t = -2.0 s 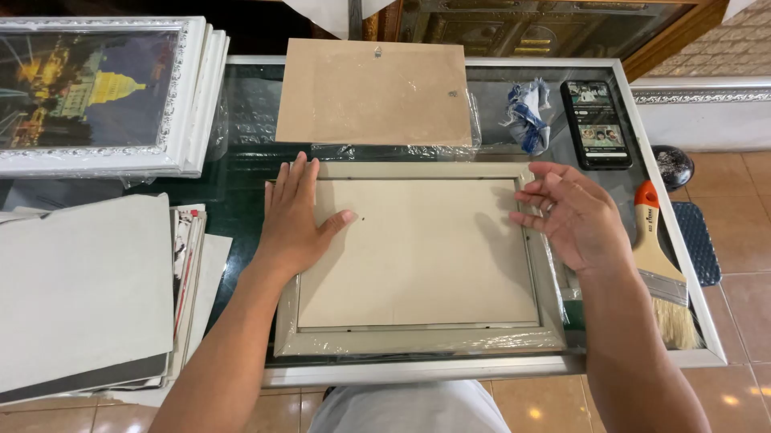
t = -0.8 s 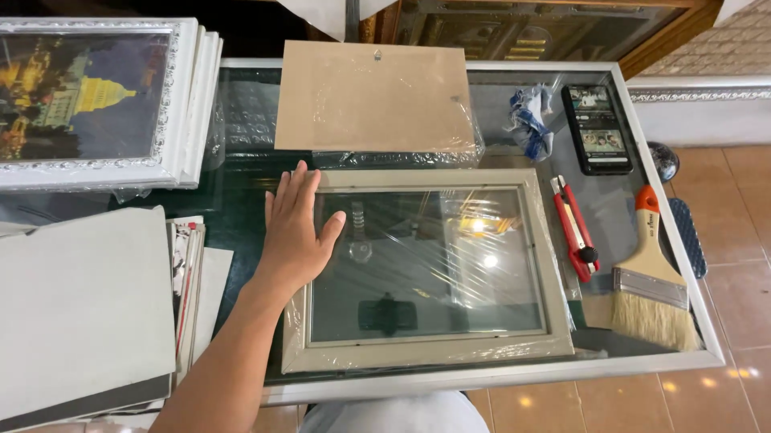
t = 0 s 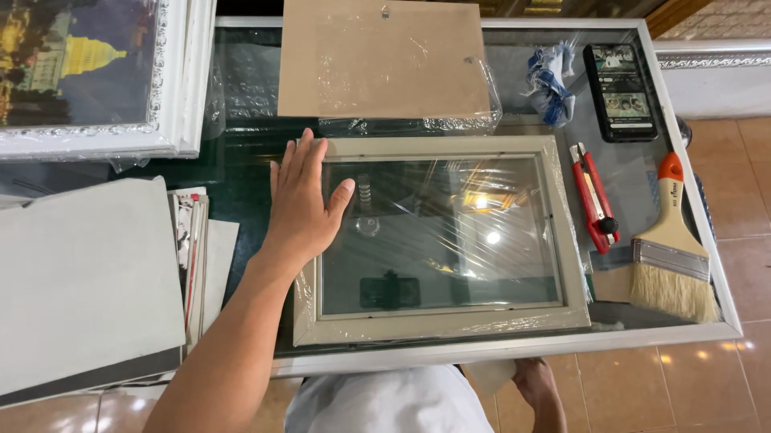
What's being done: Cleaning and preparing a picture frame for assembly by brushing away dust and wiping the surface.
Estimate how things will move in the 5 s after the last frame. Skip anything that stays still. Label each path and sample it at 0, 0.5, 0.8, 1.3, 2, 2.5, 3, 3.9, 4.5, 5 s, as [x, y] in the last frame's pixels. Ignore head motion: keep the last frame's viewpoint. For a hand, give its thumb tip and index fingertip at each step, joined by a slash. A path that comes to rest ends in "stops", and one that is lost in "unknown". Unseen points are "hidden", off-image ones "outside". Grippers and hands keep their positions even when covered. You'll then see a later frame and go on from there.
blue and white cloth: [551, 83] [551, 83] [551, 83] [542, 75] [547, 151] [385, 164] [316, 224] [556, 60] [541, 85] [541, 85]
wide paintbrush with orange-tipped handle: [671, 238] [671, 238] [671, 238] [671, 238] [671, 238] [671, 238] [671, 238] [671, 238] [681, 246] [549, 163]
left hand: [348, 183]/[320, 141] [313, 171]/[301, 143] [308, 169]/[300, 147] [320, 180]/[309, 142] [314, 155]/[307, 134] [309, 150]/[306, 132] [307, 150]/[303, 133] [326, 158]/[307, 137] [326, 160]/[308, 138] [320, 152]/[311, 136]
right hand: [518, 349]/[512, 344] [624, 374]/[614, 369] [723, 339]/[717, 329] [523, 102]/[568, 54] [561, 139]/[561, 137] [408, 183]/[415, 159] [352, 240]/[327, 212] [555, 79]/[591, 55] [674, 205]/[696, 217] [619, 131]/[590, 146]

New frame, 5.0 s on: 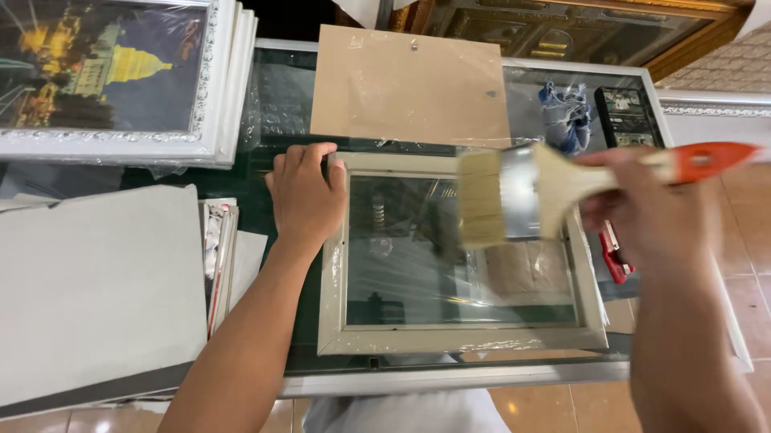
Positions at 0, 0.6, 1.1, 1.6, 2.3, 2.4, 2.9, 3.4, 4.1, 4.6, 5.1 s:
wide paintbrush with orange-tipped handle: [576, 183] [499, 176] [626, 178] [472, 226] [483, 269] [419, 273] [644, 261] [584, 208] [526, 187] [577, 315] [462, 275]
left hand: [339, 165]/[332, 148] [343, 165]/[329, 148] [341, 164]/[327, 147] [341, 162]/[328, 145] [341, 161]/[329, 146] [341, 160]/[328, 145] [354, 168]/[331, 146] [350, 168]/[326, 148] [343, 163]/[327, 147] [340, 159]/[326, 146] [331, 151]/[326, 145]
right hand: [630, 156]/[601, 168] [491, 167]/[487, 159] [602, 169]/[603, 152] [451, 219]/[443, 201] [468, 263]/[460, 238] [409, 271]/[401, 244] [629, 264]/[617, 250] [574, 218]/[570, 192] [512, 197]/[506, 167] [545, 325]/[509, 298] [458, 287]/[438, 259]

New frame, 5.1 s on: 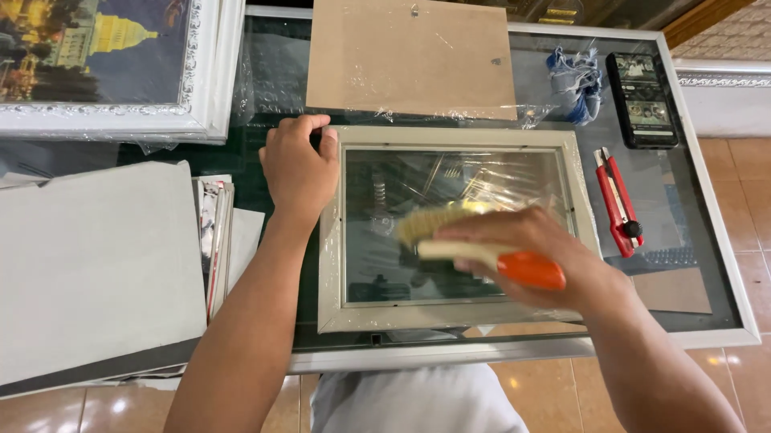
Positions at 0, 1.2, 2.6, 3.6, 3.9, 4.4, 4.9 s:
wide paintbrush with orange-tipped handle: [464, 250] [470, 214] [392, 166] [518, 221] [359, 229] [566, 231] [376, 256]
left hand: [331, 129]/[325, 122] [450, 176]/[453, 133] [399, 158]/[386, 147] [522, 224]/[515, 219] [369, 237]/[364, 232] [569, 234]/[560, 231] [390, 266]/[383, 253]
right hand: [460, 265]/[439, 237] [456, 251]/[459, 218] [567, 133]/[558, 127] stops

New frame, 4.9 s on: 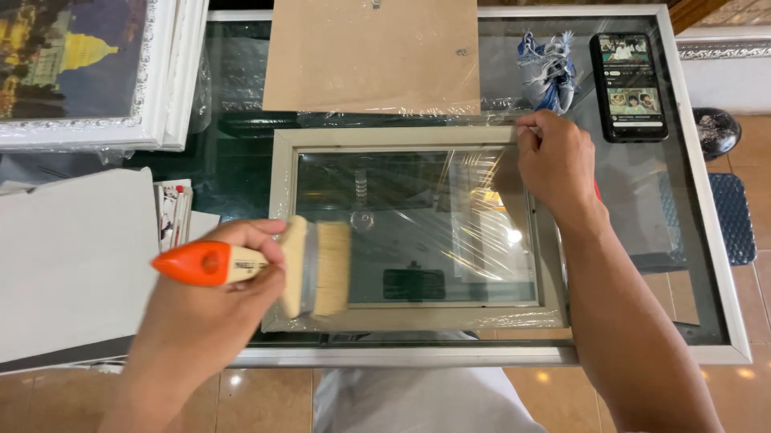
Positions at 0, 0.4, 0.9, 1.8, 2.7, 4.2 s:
wide paintbrush with orange-tipped handle: [271, 265] [351, 265] [300, 170] [366, 157] [419, 223] [436, 260]
left hand: [287, 273]/[280, 261] [331, 287]/[310, 238] [343, 335]/[254, 256] [295, 228]/[280, 188] [283, 229]/[275, 189] [333, 333]/[258, 248]
right hand: [524, 128]/[520, 123] [362, 284]/[331, 231] [330, 187]/[302, 158] [345, 165]/[343, 126] [399, 230]/[389, 184] [434, 272]/[416, 236]

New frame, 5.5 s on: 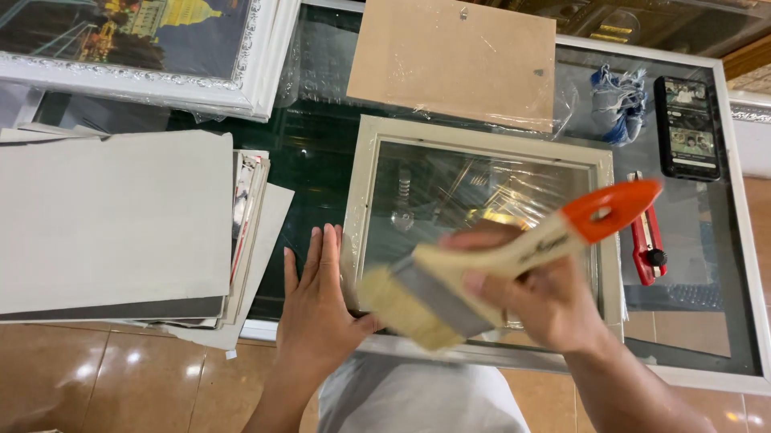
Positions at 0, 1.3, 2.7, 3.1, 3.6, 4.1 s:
wide paintbrush with orange-tipped handle: [488, 271] [580, 170] [591, 164] [597, 162] [371, 123] [589, 207]
left hand: [390, 318]/[324, 226] [396, 322]/[335, 235] [608, 177]/[596, 136] [607, 176]/[604, 133] [388, 151]/[383, 105] [602, 227]/[594, 194]
right hand: [468, 286]/[451, 252] [562, 166]/[557, 146] [621, 314]/[622, 303] [608, 312]/[615, 302] stops

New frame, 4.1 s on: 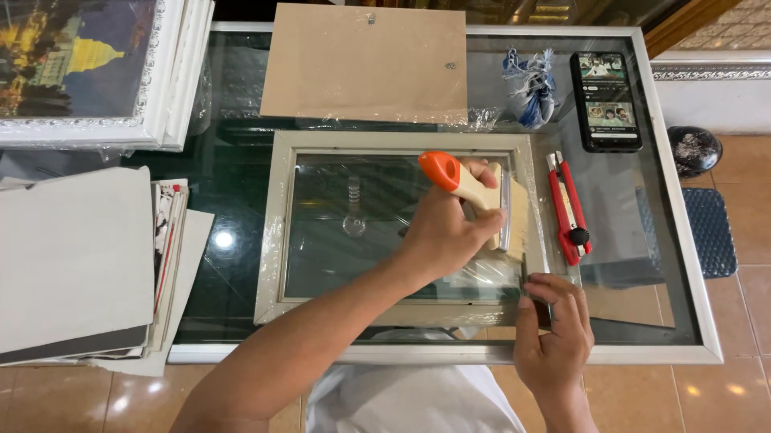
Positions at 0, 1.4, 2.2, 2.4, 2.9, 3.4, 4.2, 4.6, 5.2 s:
wide paintbrush with orange-tipped handle: [482, 198] [228, 263] [305, 154] [300, 254] [400, 181] [524, 166] [534, 279] [400, 253] [418, 204]
left hand: [496, 217]/[485, 185] [269, 278]/[253, 245] [327, 334]/[242, 258] [325, 334]/[239, 256] [330, 337]/[256, 256] [328, 331]/[254, 257] [329, 327]/[248, 254] stops
right hand: [527, 298]/[531, 288] [540, 299]/[537, 286] [322, 177]/[308, 149] [326, 268]/[298, 239] [371, 196]/[369, 145] [495, 170]/[498, 131] [488, 290]/[483, 237] [375, 257]/[375, 213] [417, 212]/[421, 184]

